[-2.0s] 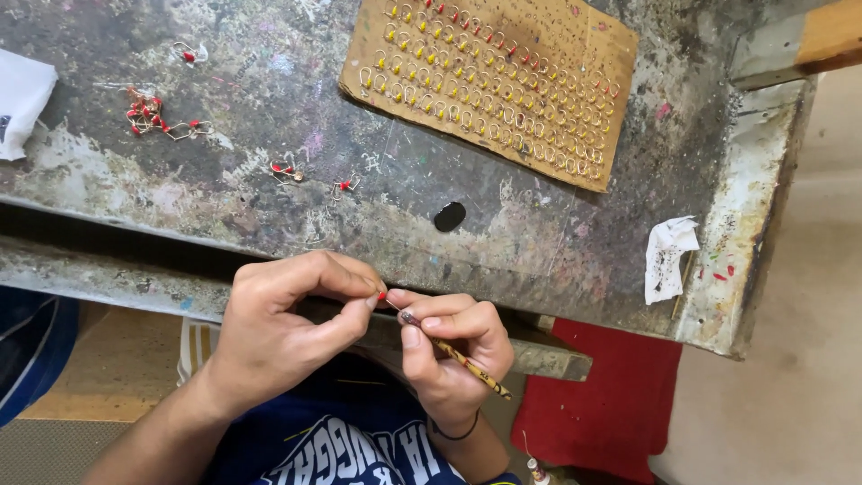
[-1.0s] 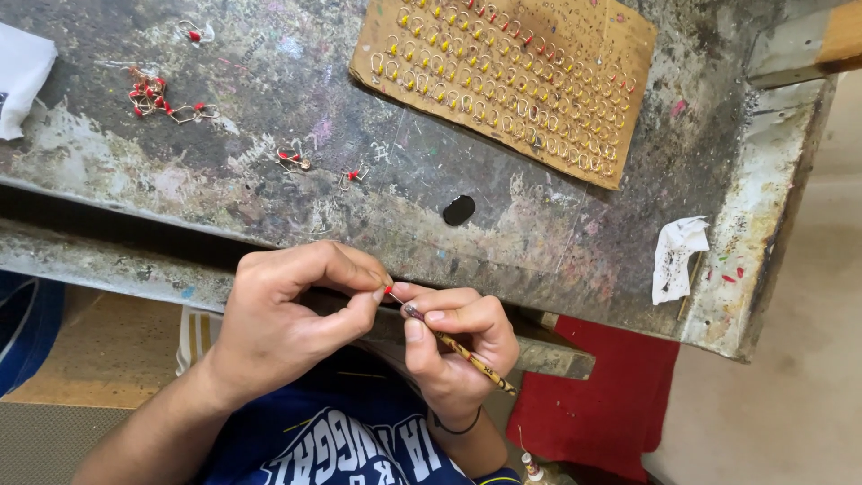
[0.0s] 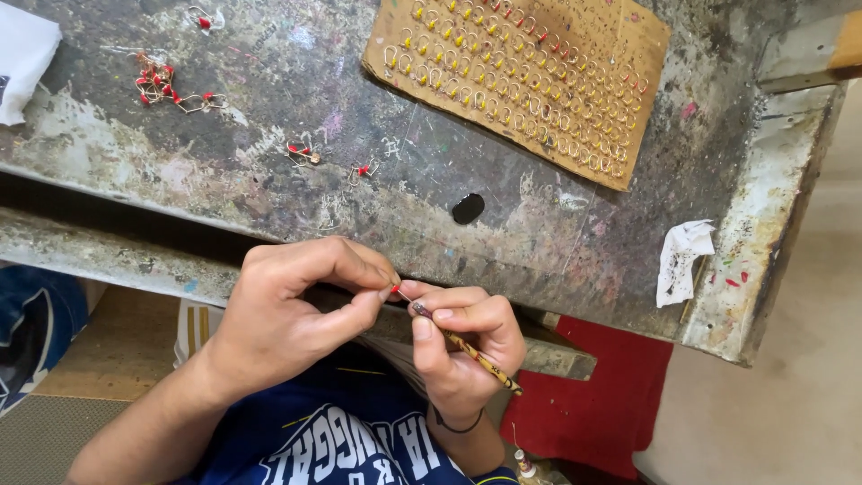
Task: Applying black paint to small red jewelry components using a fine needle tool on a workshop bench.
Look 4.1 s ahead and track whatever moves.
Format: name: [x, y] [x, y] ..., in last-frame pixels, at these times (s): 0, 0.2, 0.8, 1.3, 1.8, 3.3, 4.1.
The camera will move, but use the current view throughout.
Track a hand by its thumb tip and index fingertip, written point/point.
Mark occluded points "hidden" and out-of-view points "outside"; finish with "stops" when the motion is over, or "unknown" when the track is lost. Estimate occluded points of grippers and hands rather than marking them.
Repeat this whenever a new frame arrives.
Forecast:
needle tool with wooden handle: [469, 349] [469, 350] [464, 354] [465, 349] [467, 348] [463, 353] [554, 275]
right hand: [420, 316]/[443, 323] [423, 315]/[445, 325] [418, 319]/[441, 328] [419, 315]/[442, 325] [419, 315]/[442, 324] [417, 320]/[439, 329] [518, 240]/[522, 242]

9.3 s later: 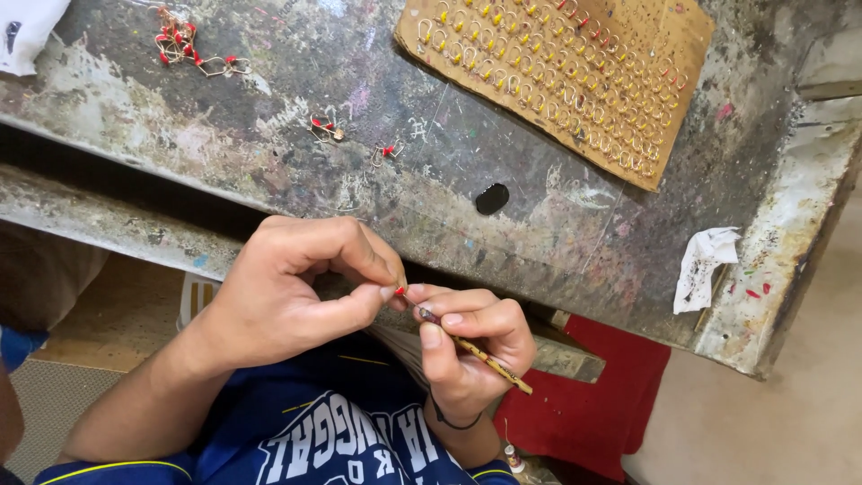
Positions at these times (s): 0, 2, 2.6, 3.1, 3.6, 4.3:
needle tool with wooden handle: [474, 350] [656, 392] [659, 372] [669, 374] [656, 367] [614, 315]
right hand: [428, 320]/[452, 329] [634, 350]/[642, 357] [633, 341]/[638, 343] [649, 349]/[651, 341] [635, 343]/[633, 335] [568, 276]/[585, 276]

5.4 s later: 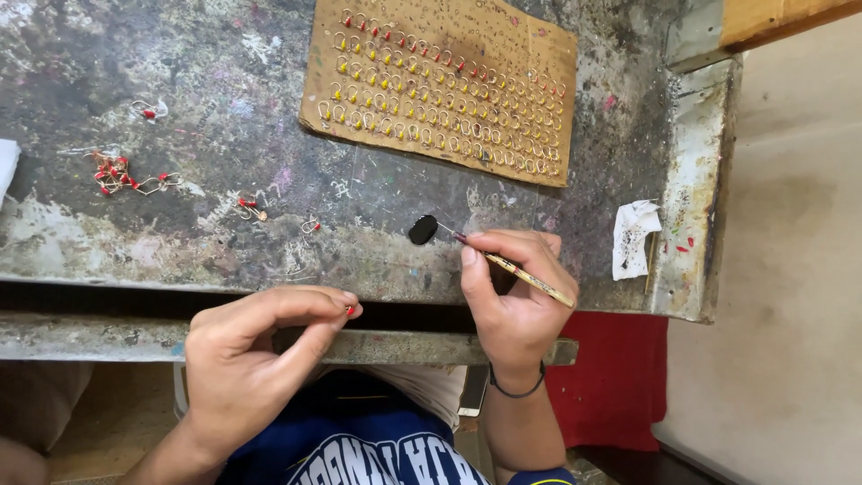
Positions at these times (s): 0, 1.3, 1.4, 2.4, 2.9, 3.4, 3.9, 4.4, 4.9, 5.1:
needle tool with wooden handle: [512, 268] [423, 353] [423, 354] [422, 353] [422, 353] [432, 359] [505, 271] [506, 276] [430, 356] [431, 353]
left hand: [342, 314]/[343, 319] [337, 310]/[332, 321] stops
right hand: [470, 246]/[471, 246] [377, 330]/[401, 337] [378, 329]/[402, 336] [376, 330]/[400, 337] [375, 330]/[399, 337] [387, 339]/[408, 338] [467, 248]/[470, 248] [470, 253]/[472, 253] [381, 337]/[405, 338] [381, 334]/[404, 338]

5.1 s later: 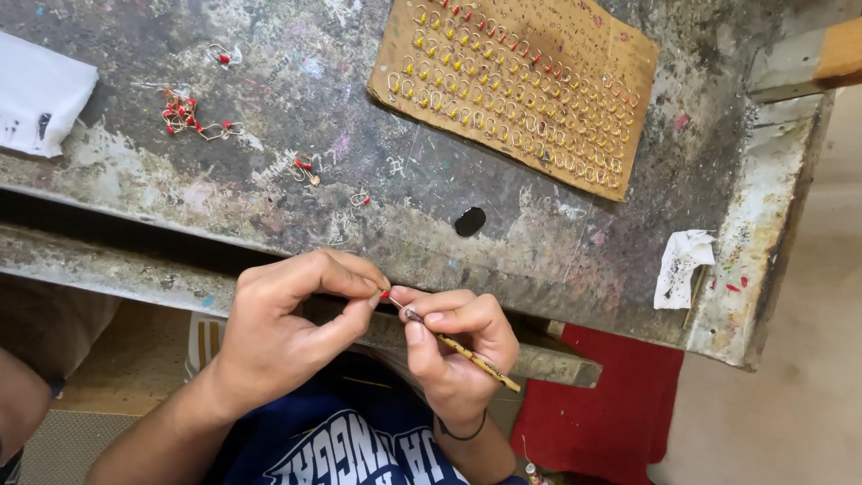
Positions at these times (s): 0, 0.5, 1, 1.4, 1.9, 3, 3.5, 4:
needle tool with wooden handle: [461, 349] [459, 346] [458, 347] [458, 347] [534, 359] [565, 320] [455, 357] [454, 354]
right hand: [412, 320]/[436, 328] [409, 318]/[434, 327] [409, 319]/[432, 326] [409, 317]/[432, 325] [482, 317]/[500, 317] [524, 279]/[535, 277] [406, 329]/[427, 336] [404, 328]/[425, 335]

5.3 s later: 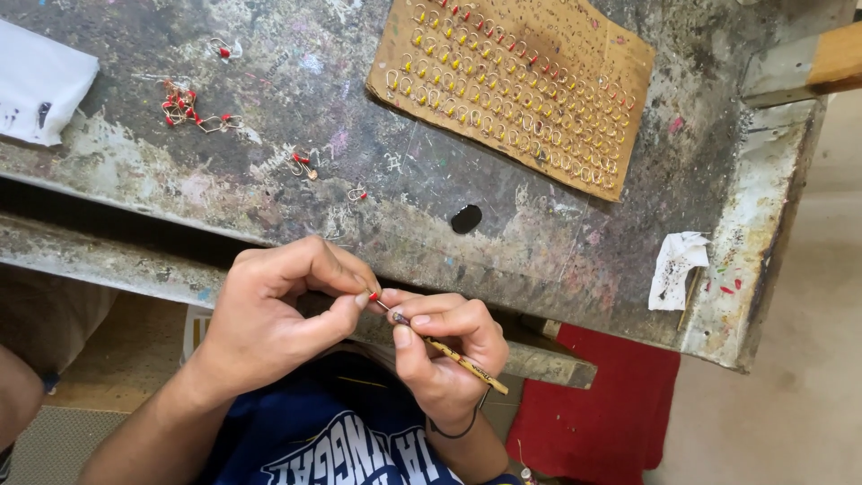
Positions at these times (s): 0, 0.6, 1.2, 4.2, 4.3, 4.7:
needle tool with wooden handle: [447, 352] [447, 350] [454, 355] [617, 389] [609, 387] [595, 382]
right hand: [400, 325]/[420, 331] [400, 323]/[420, 329] [408, 327]/[428, 329] [592, 360]/[599, 353] [584, 358]/[592, 355] [569, 354]/[571, 350]

